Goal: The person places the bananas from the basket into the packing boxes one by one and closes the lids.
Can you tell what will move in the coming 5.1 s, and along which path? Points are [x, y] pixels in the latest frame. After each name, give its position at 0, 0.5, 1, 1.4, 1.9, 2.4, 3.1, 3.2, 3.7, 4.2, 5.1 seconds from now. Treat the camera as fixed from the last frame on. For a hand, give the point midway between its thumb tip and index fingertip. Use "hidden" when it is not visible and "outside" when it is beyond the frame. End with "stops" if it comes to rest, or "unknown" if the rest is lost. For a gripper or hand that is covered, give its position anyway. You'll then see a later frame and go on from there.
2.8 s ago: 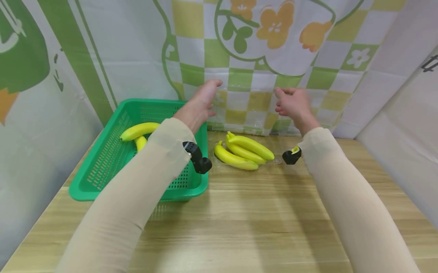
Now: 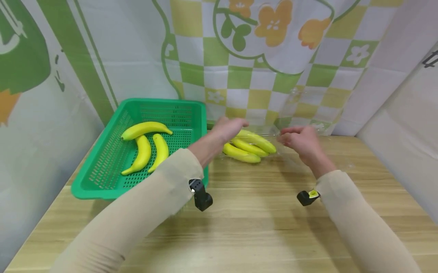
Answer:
left hand: [235, 123] [236, 123] [243, 121] [246, 135] [243, 146] [235, 153] [224, 153] stops
right hand: [272, 134] [271, 134] [277, 129] [277, 132] [274, 142] [267, 149] [270, 154] stops

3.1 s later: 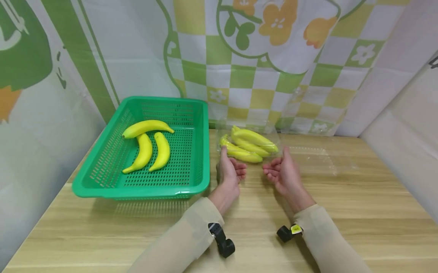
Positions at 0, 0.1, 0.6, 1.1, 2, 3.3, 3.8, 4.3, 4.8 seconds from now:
left hand: [225, 153] [225, 153] [225, 154] [224, 154] [225, 154] [226, 154] [231, 154] [240, 154] [250, 146]

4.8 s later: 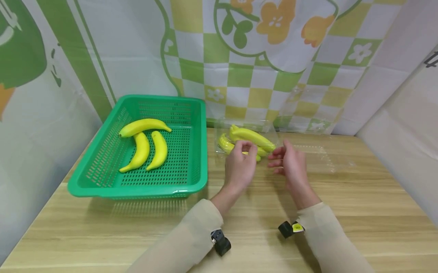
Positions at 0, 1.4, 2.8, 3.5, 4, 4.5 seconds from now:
left hand: [248, 145] [242, 137] [116, 132] [104, 133] [100, 137] [97, 138]
right hand: [272, 146] [261, 137] [225, 133] [220, 120] [221, 115] [214, 108]

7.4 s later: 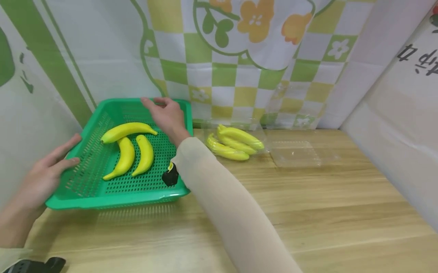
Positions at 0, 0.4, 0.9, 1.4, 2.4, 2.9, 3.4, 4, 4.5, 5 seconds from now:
yellow banana: [146, 155] [146, 155] [146, 155] [146, 155] [146, 157] [147, 151] [146, 139] [146, 132] [145, 128] [146, 123]
right hand: [144, 100] [132, 106] [133, 114] [133, 137] [140, 153] [143, 147] [143, 137] [145, 129] stops

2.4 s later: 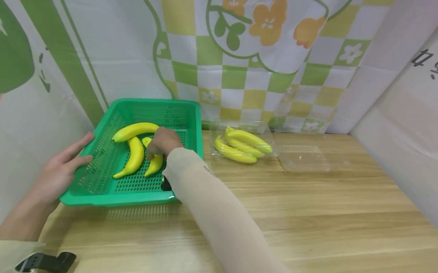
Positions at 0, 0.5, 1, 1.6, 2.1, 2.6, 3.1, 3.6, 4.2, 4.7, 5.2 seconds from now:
yellow banana: [156, 157] [157, 151] [157, 139] [157, 132] [156, 128] [157, 123] [155, 118] [153, 114] [150, 109] [148, 106] [148, 106]
right hand: [149, 153] [152, 147] [152, 137] [155, 129] [155, 127] [153, 127] [153, 118] [151, 114] [148, 108] [145, 106] [144, 105]

